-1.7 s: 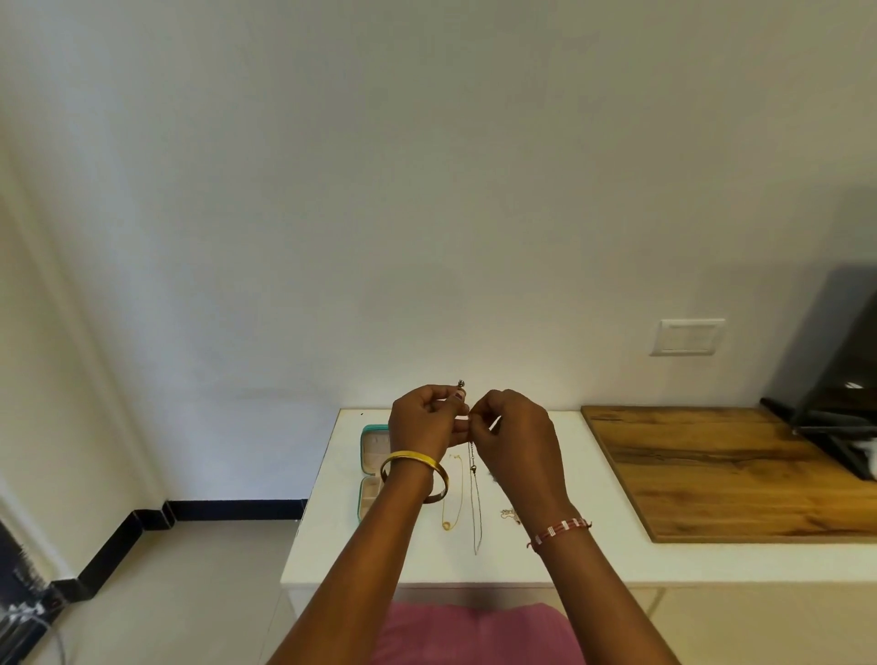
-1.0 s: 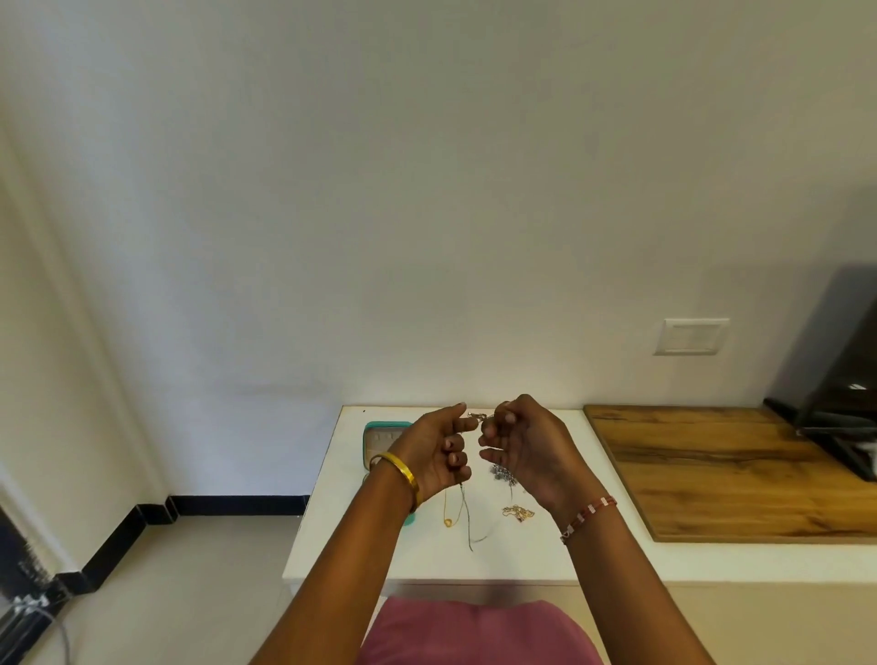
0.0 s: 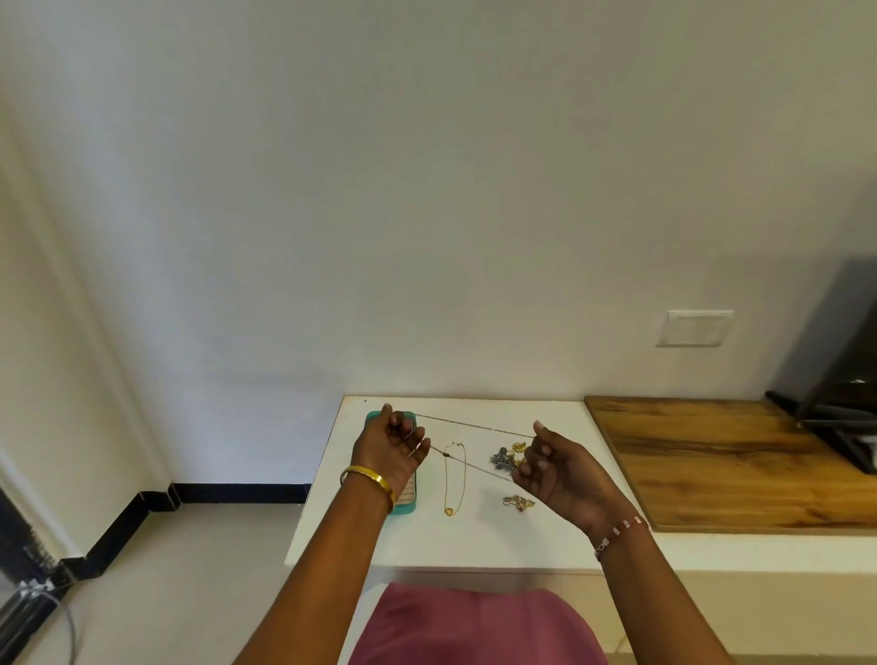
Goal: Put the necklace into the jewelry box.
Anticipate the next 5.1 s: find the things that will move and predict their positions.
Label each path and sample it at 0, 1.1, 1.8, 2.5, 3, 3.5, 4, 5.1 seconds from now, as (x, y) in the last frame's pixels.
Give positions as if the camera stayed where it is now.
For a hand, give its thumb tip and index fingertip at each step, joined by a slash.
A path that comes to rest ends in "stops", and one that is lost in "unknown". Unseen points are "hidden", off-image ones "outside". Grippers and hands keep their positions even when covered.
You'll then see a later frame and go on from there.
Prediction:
dark-beaded chain necklace with triangular pendant: (469, 447) (478, 466) (462, 472) (457, 482) stops
gold chain necklace with pale beads and charms: (518, 503) (518, 503) (518, 503) (518, 503) (518, 503) (514, 502) (515, 493) (482, 407)
left hand: (391, 405)/(400, 422) (436, 504)/(442, 510) (438, 502)/(439, 504) (438, 513)/(433, 503) (472, 509)/(480, 506) (496, 516)/(506, 512) (488, 504)/(499, 501) (403, 382)/(397, 415)
right hand: (534, 424)/(546, 453) (514, 424)/(504, 425) (476, 430)/(473, 435) (477, 439)/(478, 440) (507, 457)/(506, 464) (525, 512)/(525, 510) (511, 491)/(515, 496) (535, 380)/(532, 384)

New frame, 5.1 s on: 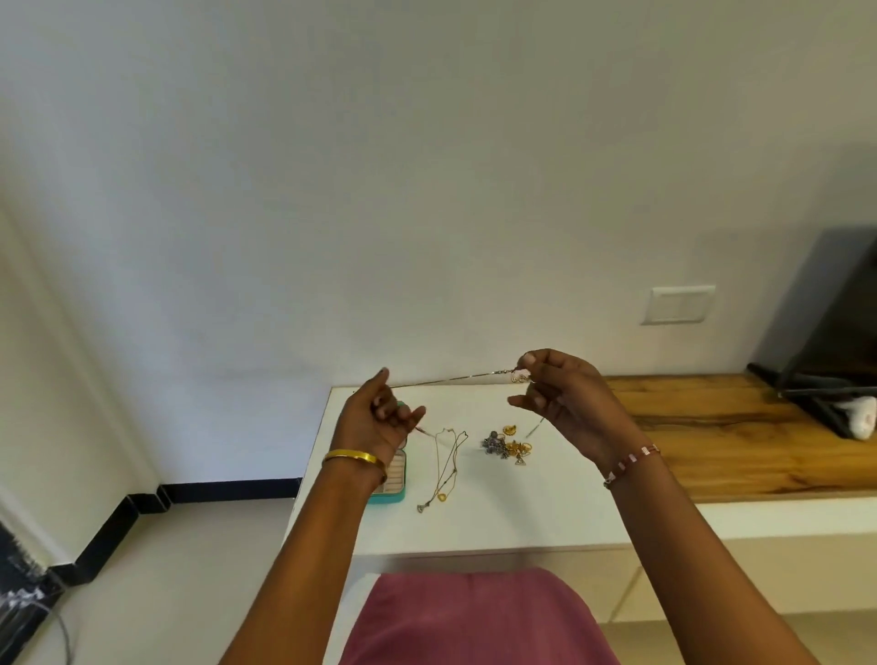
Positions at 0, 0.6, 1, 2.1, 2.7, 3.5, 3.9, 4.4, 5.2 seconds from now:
gold chain necklace with pale beads and charms: (469, 391) (473, 426) (485, 427) (477, 452) (486, 443) (468, 445) (460, 447) (444, 444) (439, 447)
left hand: (388, 370)/(382, 403) (414, 383)/(434, 377) (429, 415)/(428, 439) (447, 409)/(451, 433) (429, 437)/(437, 420) (397, 429)/(407, 428) (381, 447)/(394, 447) (396, 486)/(400, 486) (417, 505)/(417, 499)
right hand: (522, 361)/(518, 365) (503, 439)/(506, 445) (552, 387)/(546, 400) (492, 429)/(506, 441) (547, 418)/(545, 427) (538, 425)/(526, 420) (521, 422)/(513, 425) (493, 395)/(485, 399) (456, 419)/(458, 422)

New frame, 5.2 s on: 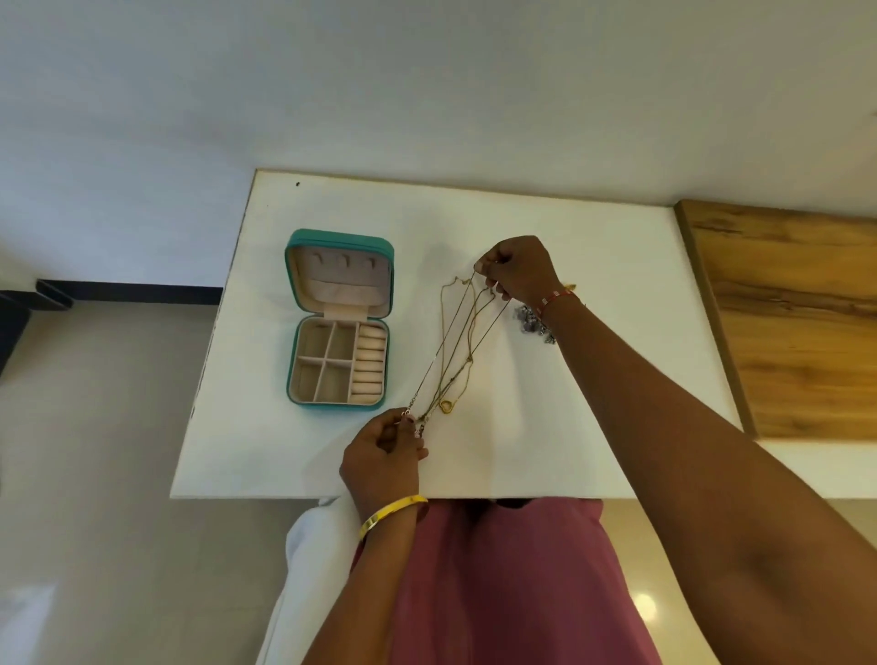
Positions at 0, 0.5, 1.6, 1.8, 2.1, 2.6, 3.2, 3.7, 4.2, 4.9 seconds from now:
gold chain necklace with pale beads and charms: (454, 348) (453, 350) (451, 367) (451, 367) (451, 367) (451, 367) (451, 367) (451, 367) (449, 374) (462, 365)
left hand: (404, 419)/(404, 409) (402, 425)/(401, 412) (345, 432)/(352, 410) (303, 413)/(313, 393) (283, 402)/(272, 385) (326, 398)/(315, 382) (326, 420)/(329, 401) (381, 433)/(388, 416) stops
right hand: (480, 267)/(482, 273) (476, 277)/(471, 278) (421, 383)/(409, 378) (387, 394)/(381, 375) (377, 400)/(372, 384) (402, 380)/(398, 376) (466, 387)/(461, 375) (456, 417)/(452, 409) (408, 413)/(405, 391) (443, 366)/(440, 365)

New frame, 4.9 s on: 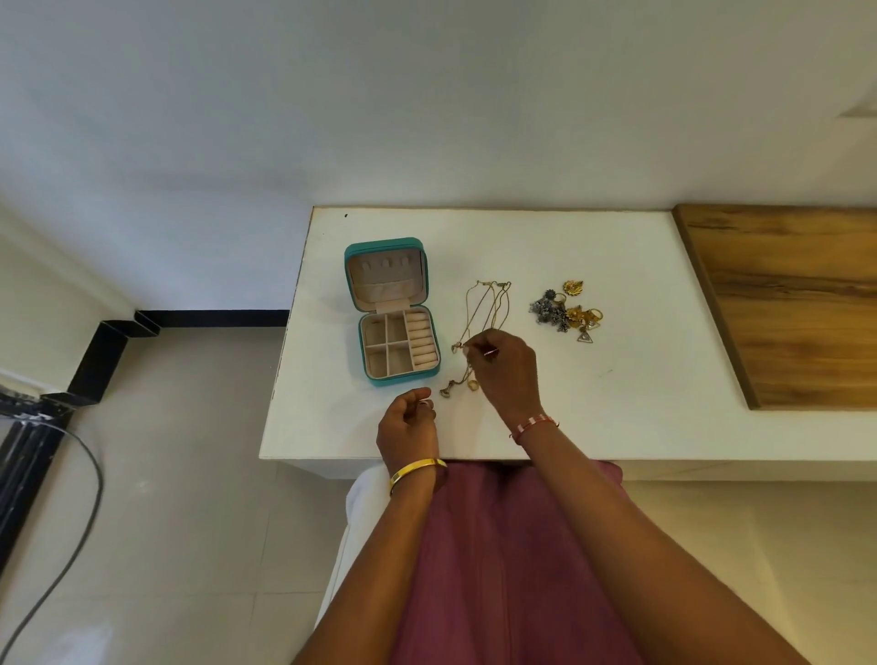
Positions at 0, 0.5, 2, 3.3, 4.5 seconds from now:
gold chain necklace with pale beads and charms: (480, 326) (498, 317) (539, 504) outside outside
left hand: (421, 402)/(428, 390) (471, 343)/(499, 353) (496, 310)/(537, 296) (543, 424)/(562, 435) (499, 405)/(545, 443)
right hand: (469, 346)/(467, 346) (514, 278)/(508, 278) (541, 393)/(532, 399) (597, 397)/(574, 394) (593, 448)/(579, 440)

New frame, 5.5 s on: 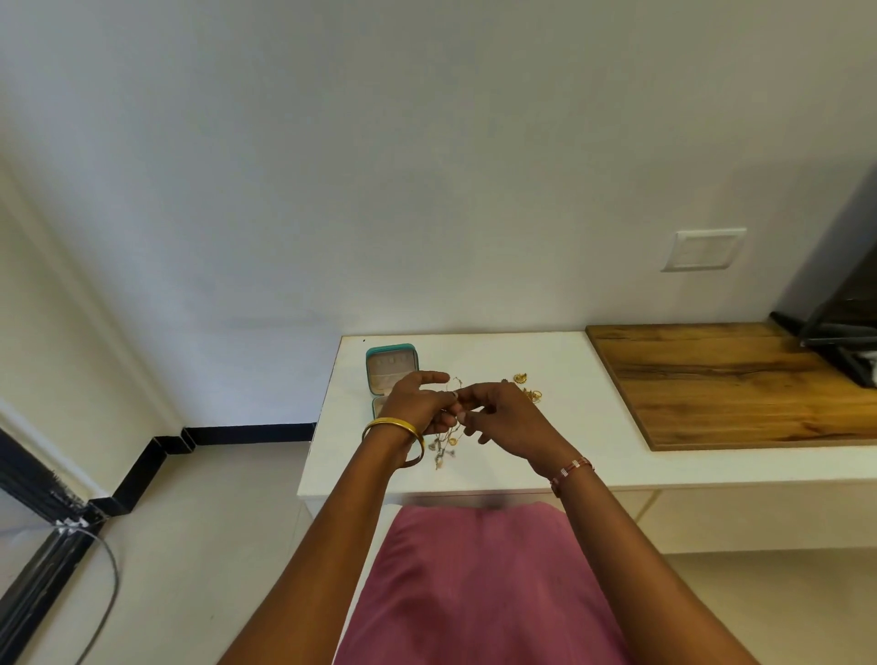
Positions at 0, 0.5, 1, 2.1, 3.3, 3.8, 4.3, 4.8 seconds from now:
gold chain necklace with pale beads and charms: (447, 432) (460, 435) (456, 433) (439, 414) (404, 375) stops
left hand: (450, 397)/(448, 376) (449, 394)/(462, 392) (454, 407)/(463, 397) (419, 385)/(428, 396) (375, 363)/(357, 348) (371, 361)/(368, 349) stops
right hand: (461, 411)/(447, 399) (459, 413)/(460, 412) (471, 402)/(465, 410) (453, 397)/(449, 403) (403, 355)/(407, 356) (395, 353)/(403, 355) (405, 354)/(410, 357) (409, 347)/(413, 359)

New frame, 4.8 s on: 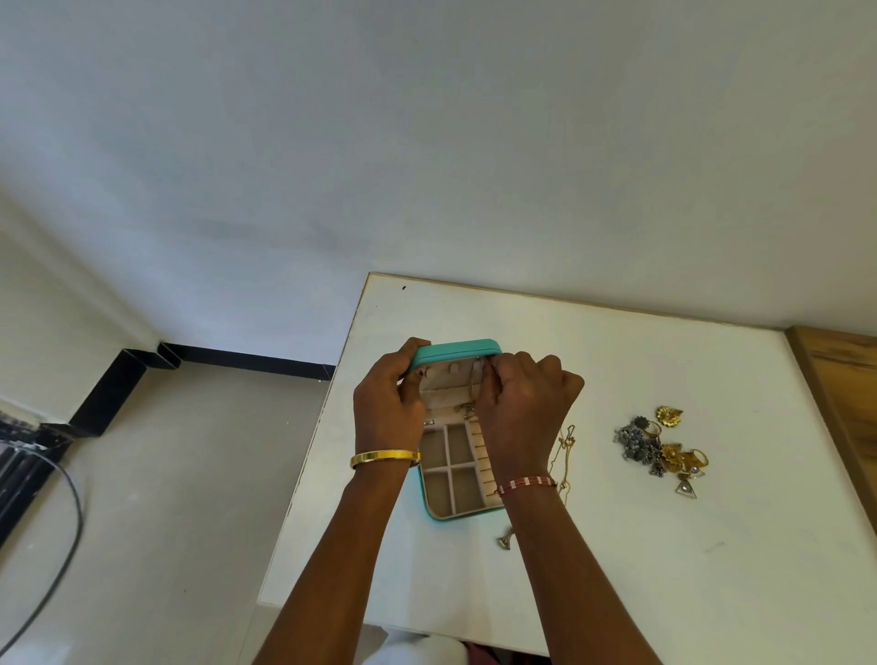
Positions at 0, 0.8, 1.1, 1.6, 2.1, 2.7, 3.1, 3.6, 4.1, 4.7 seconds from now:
dark-beaded chain necklace with triangular pendant: (554, 469) (554, 469) (554, 469) (554, 469) (554, 469) (559, 484) (555, 483) (556, 485) (547, 509) (550, 512)
thin gold necklace with round pendant: (565, 473) (565, 473) (565, 473) (565, 473) (565, 473) (564, 483) (570, 480) (619, 494) (696, 510) (823, 522)
left hand: (419, 368)/(417, 337) (423, 383)/(404, 344) (420, 390)/(405, 359) (450, 507)/(458, 486) (493, 550)/(513, 540) (522, 545)/(530, 517) (514, 600)/(524, 554) (506, 586)/(519, 549) (502, 598)/(519, 558) (516, 553)/(518, 525)
right hand: (492, 354)/(493, 370) (507, 380)/(513, 362) (505, 385)/(503, 376) (613, 512)/(603, 507) (548, 552)/(545, 515) (548, 567)/(548, 554) (588, 535)/(586, 532) (672, 475)/(671, 472) (820, 441)/(800, 439) outside

